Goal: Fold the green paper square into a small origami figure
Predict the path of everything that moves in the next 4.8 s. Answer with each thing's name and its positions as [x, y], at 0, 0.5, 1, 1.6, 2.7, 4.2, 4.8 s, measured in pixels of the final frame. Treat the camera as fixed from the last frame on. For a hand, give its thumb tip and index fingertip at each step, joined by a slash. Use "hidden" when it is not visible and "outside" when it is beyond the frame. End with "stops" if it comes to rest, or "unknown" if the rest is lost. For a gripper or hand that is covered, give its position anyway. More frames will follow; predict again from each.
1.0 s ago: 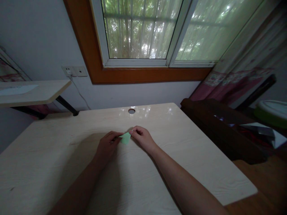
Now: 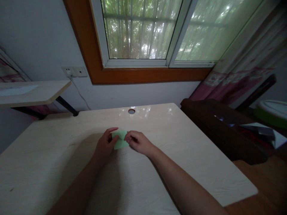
green origami paper: [120, 139] [121, 139] [124, 135] [125, 137] [122, 140] [122, 133] [123, 133]
right hand: [129, 141]/[125, 141] [124, 147]/[123, 141] [129, 135]/[130, 136] [127, 139]/[127, 136] [126, 140]/[127, 137] [130, 133]/[132, 127] [128, 135]/[127, 131]

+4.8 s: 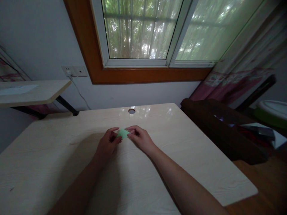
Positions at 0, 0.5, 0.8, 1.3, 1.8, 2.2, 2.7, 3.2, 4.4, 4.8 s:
left hand: [120, 137]/[118, 129] [117, 134]/[114, 127] [120, 136]/[117, 128] [116, 133]/[113, 127] [118, 134]/[119, 137] [120, 136]/[120, 139] [119, 136]/[119, 137] [117, 134]/[116, 134] [122, 140]/[123, 138] [121, 140]/[119, 138]
right hand: [129, 135]/[127, 130] [133, 130]/[133, 127] [131, 132]/[131, 127] [132, 130]/[132, 126] [131, 133]/[128, 130] [130, 133]/[127, 131] [127, 141]/[126, 137] [130, 137]/[127, 137] [128, 136]/[127, 135] [128, 137]/[130, 139]

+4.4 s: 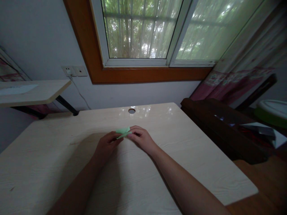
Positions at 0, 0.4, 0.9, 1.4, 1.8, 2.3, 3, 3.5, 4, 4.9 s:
green origami paper: [124, 133] [124, 135] [124, 136] [124, 136] [124, 137] stops

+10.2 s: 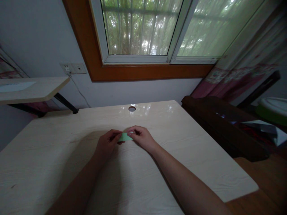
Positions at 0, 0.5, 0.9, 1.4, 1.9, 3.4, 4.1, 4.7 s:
green origami paper: [125, 137] [126, 138] [127, 136] [126, 135] [122, 131] [125, 132] stops
left hand: [121, 135]/[122, 134] [124, 138]/[124, 132] [122, 137]/[122, 132] [122, 136]/[123, 131] [118, 132]/[116, 128] [121, 135]/[117, 125] [122, 136]/[119, 126] [122, 137]/[120, 127]
right hand: [129, 134]/[127, 133] [128, 135]/[126, 134] [126, 140]/[124, 133] [126, 140]/[124, 132] [129, 132]/[130, 126] [128, 135]/[129, 128] [128, 136]/[129, 128] [128, 139]/[127, 129]

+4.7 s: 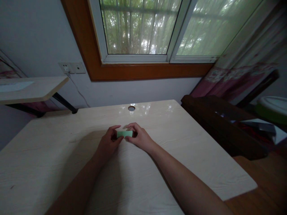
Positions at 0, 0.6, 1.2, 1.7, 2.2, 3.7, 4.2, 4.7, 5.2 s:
green origami paper: [125, 133] [120, 130] [122, 133] [126, 126] [123, 131] [122, 133] [127, 125] [124, 129] [124, 130]
left hand: [122, 137]/[120, 127] [119, 134]/[116, 125] [121, 137]/[119, 127] [115, 130]/[110, 123] [121, 135]/[118, 127] [122, 137]/[121, 128] [115, 131]/[111, 124] [119, 132]/[118, 132] [119, 133]/[118, 135]
right hand: [127, 138]/[127, 128] [129, 132]/[130, 124] [127, 136]/[128, 130] [130, 130]/[135, 125] [127, 136]/[129, 126] [127, 137]/[127, 127] [130, 130]/[133, 123] [128, 134]/[129, 125] [128, 135]/[127, 127]

